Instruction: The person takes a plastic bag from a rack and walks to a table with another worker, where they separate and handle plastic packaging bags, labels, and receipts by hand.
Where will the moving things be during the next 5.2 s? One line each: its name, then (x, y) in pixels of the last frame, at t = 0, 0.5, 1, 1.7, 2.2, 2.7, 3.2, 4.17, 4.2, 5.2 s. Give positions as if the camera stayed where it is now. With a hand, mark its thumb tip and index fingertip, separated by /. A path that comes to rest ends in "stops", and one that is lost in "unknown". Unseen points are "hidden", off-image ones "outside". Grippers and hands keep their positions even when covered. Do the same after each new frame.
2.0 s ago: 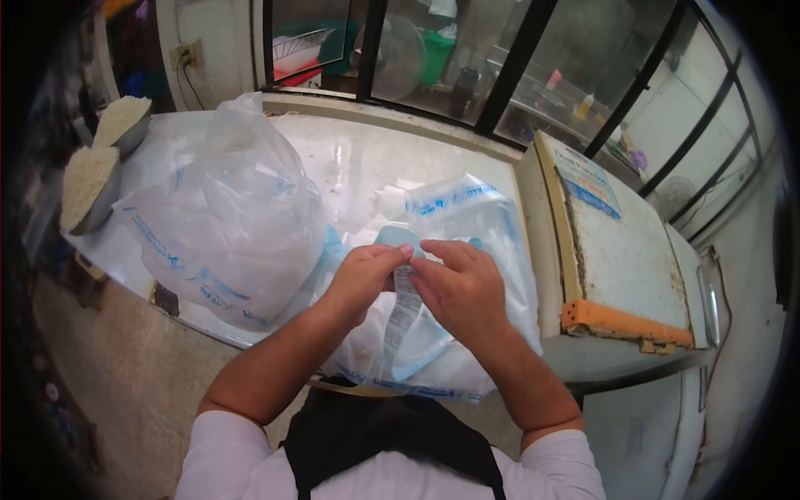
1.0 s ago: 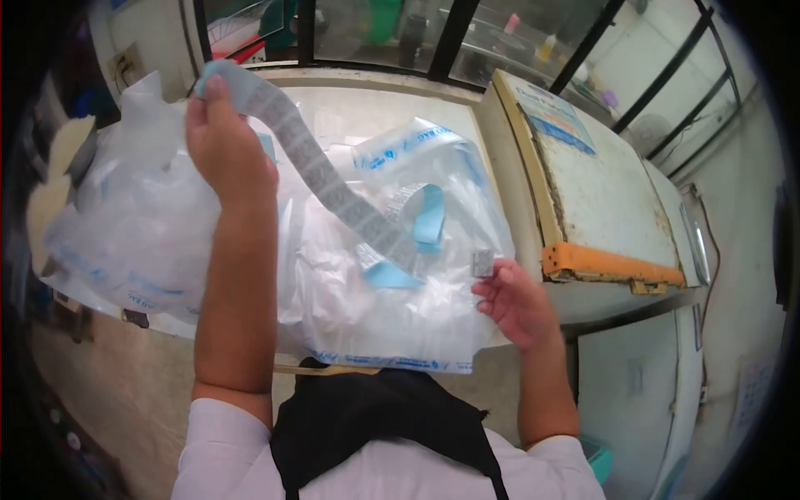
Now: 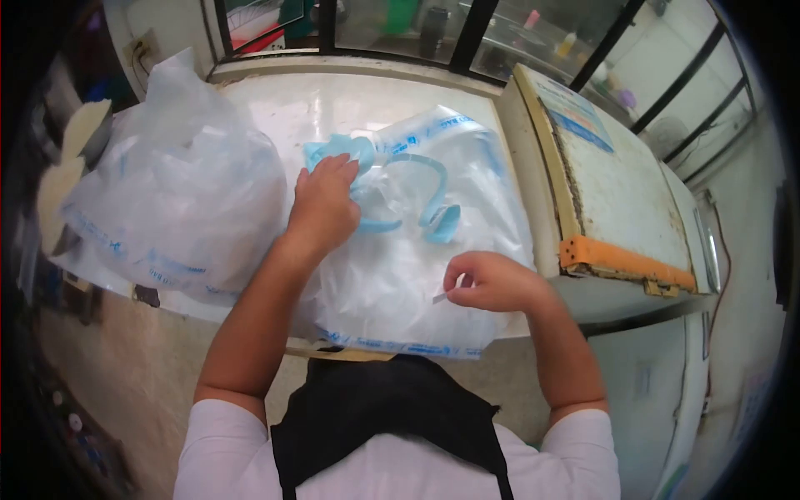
label strip with blue backing: (370, 187) (356, 217) stops
small printed label: (441, 297) hidden hidden (428, 269) (428, 269) hidden hidden hidden hidden hidden
clear plastic bag: (406, 281) (406, 281) (406, 281) (406, 281) (448, 268) (464, 256) (450, 271) (431, 253) (430, 254) (417, 245)
left hand: (341, 199)/(352, 167) (383, 312)/(397, 293) (420, 325)/(421, 289) (426, 326)/(421, 284) (425, 326)/(420, 287) (441, 260)/(449, 270) (419, 263)/(435, 267) (411, 245)/(430, 251) (411, 248)/(429, 252) (359, 209)/(440, 229)
right hand: (453, 298)/(455, 292) (439, 269)/(435, 267) (427, 265)/(427, 263) (453, 213)/(455, 206) (476, 245)/(478, 242) (463, 276)/(468, 269) (437, 313)/(434, 305) (434, 232)/(427, 233) (436, 230)/(428, 233) (424, 236)/(424, 223)

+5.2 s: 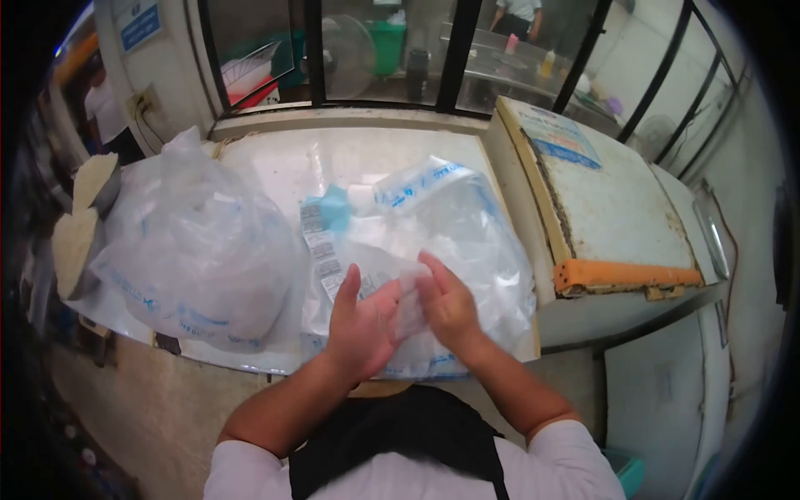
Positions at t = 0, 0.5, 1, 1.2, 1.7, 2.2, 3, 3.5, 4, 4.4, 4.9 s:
label strip with blue backing: (326, 260) (326, 260) (326, 260) (326, 260) (326, 260) (326, 260) (326, 260) (326, 260) (340, 288) (368, 312) (361, 288)
clear plastic bag: (406, 294) (469, 249) (557, 254) (462, 293) (197, 123) (221, 246) hidden hidden hidden hidden hidden
left hand: (358, 265)/(433, 273) (410, 343)/(393, 292) (462, 344)/(443, 248) (471, 288)/(447, 213) (143, 314)/(122, 238) (138, 289)/(136, 285) (304, 398)/(307, 362) (334, 348)/(335, 324) (332, 354)/(331, 333) (335, 352)/(330, 329) (342, 341)/(342, 292)
right hand: (419, 281)/(419, 268) (568, 184)/(548, 179) (662, 163)/(648, 192) (530, 204)/(499, 199) (322, 79)/(328, 1) (237, 260)/(240, 255) (486, 223)/(483, 215) (376, 313)/(383, 280) (388, 266)/(381, 247) (450, 230)/(446, 214) (429, 269)/(429, 243)

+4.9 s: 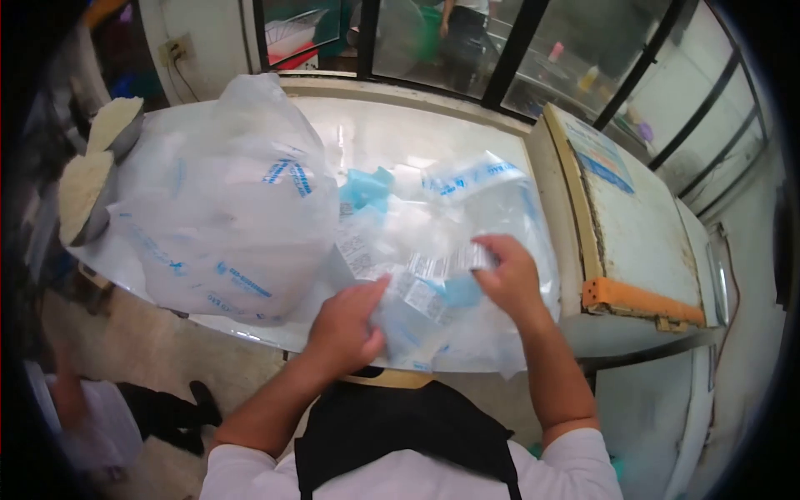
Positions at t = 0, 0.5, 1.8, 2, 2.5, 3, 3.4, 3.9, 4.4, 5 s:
label strip with blue backing: (406, 275) (410, 261) (420, 250) (425, 253) (427, 252) (427, 252) (428, 252) (425, 248) (393, 246) (397, 260)
left hand: (377, 328)/(386, 276) (446, 369)/(477, 327) (417, 254)/(419, 259) (422, 254)/(423, 262) (427, 248)/(425, 257) (429, 247)/(435, 256) (428, 245)/(435, 257) (422, 241)/(429, 252) (323, 159)/(325, 148) (468, 308)/(483, 273)
right hand: (474, 265)/(478, 239) (472, 292)/(464, 271) (451, 282)/(450, 262) (456, 281)/(454, 261) (452, 278)/(450, 264) (454, 276)/(447, 263) (457, 276)/(449, 263) (453, 275)/(452, 270) (545, 278)/(547, 269) (550, 289)/(546, 280)

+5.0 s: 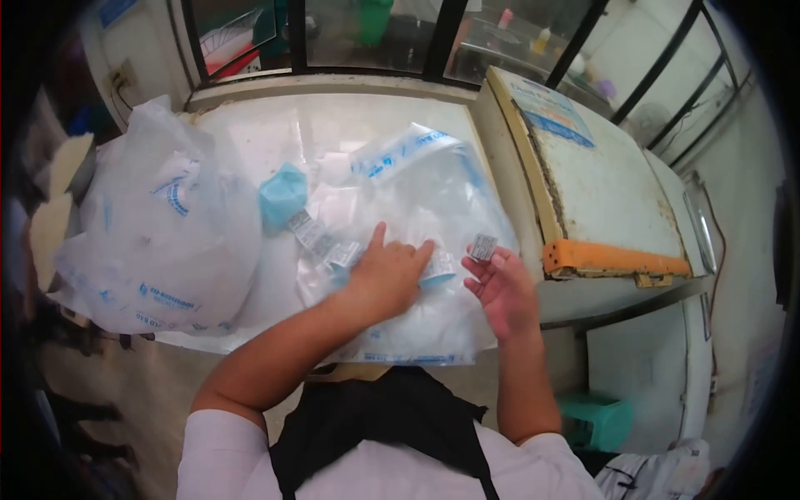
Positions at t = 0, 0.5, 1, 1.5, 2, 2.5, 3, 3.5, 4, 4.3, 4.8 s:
label strip with blue backing: (335, 250) (362, 237) (334, 260) (334, 260) (334, 260) (334, 260) (334, 228) (320, 245) stops
small printed label: (482, 247) (439, 285) (441, 282) (443, 286) (444, 290) (496, 266) (564, 231) (653, 219) hidden hidden hidden
clear plastic bag: (419, 300) (419, 300) (419, 300) (419, 300) (443, 276) (447, 264) (480, 248) (560, 256) (588, 339) (519, 377) (444, 437)
left hand: (412, 290)/(424, 252) (359, 250)/(371, 208) (434, 334)/(446, 288) (446, 349)/(446, 294) (440, 352)/(435, 297) (450, 366)/(454, 307) (378, 308)/(381, 267) (390, 300)/(384, 226) (483, 325)/(475, 240) (484, 345)/(498, 304) (480, 352)/(508, 286)
right hand: (497, 260)/(492, 251) (475, 302)/(449, 291) (475, 301)/(450, 293) (483, 305)/(486, 292) (473, 295)/(483, 280) (483, 270)/(488, 266) (594, 204)/(575, 191) (659, 190)/(643, 172) (612, 167)/(621, 165) (639, 211)/(610, 225) (657, 361)/(581, 361)

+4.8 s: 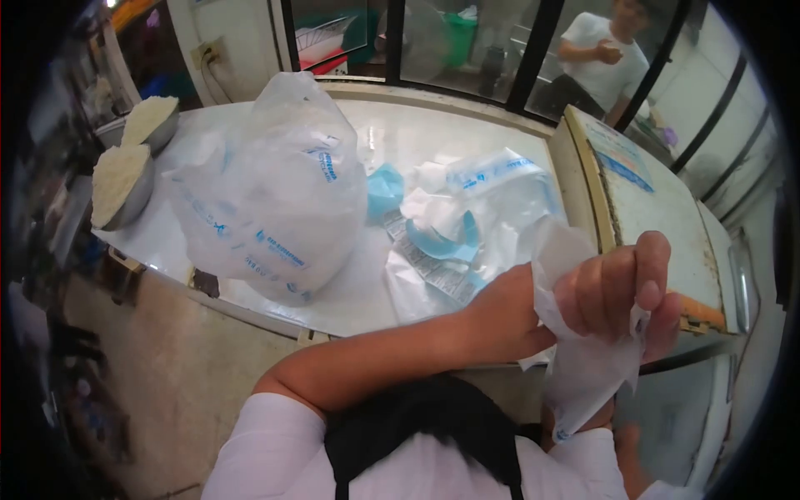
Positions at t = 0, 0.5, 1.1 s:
clear plastic bag: (578, 337) (559, 325) (511, 207)
left hand: (551, 344)/(582, 289) (544, 295)/(548, 257) (219, 232)/(141, 199)
right hand: (693, 301)/(650, 295) (614, 331)/(587, 292) (527, 175)/(537, 120)

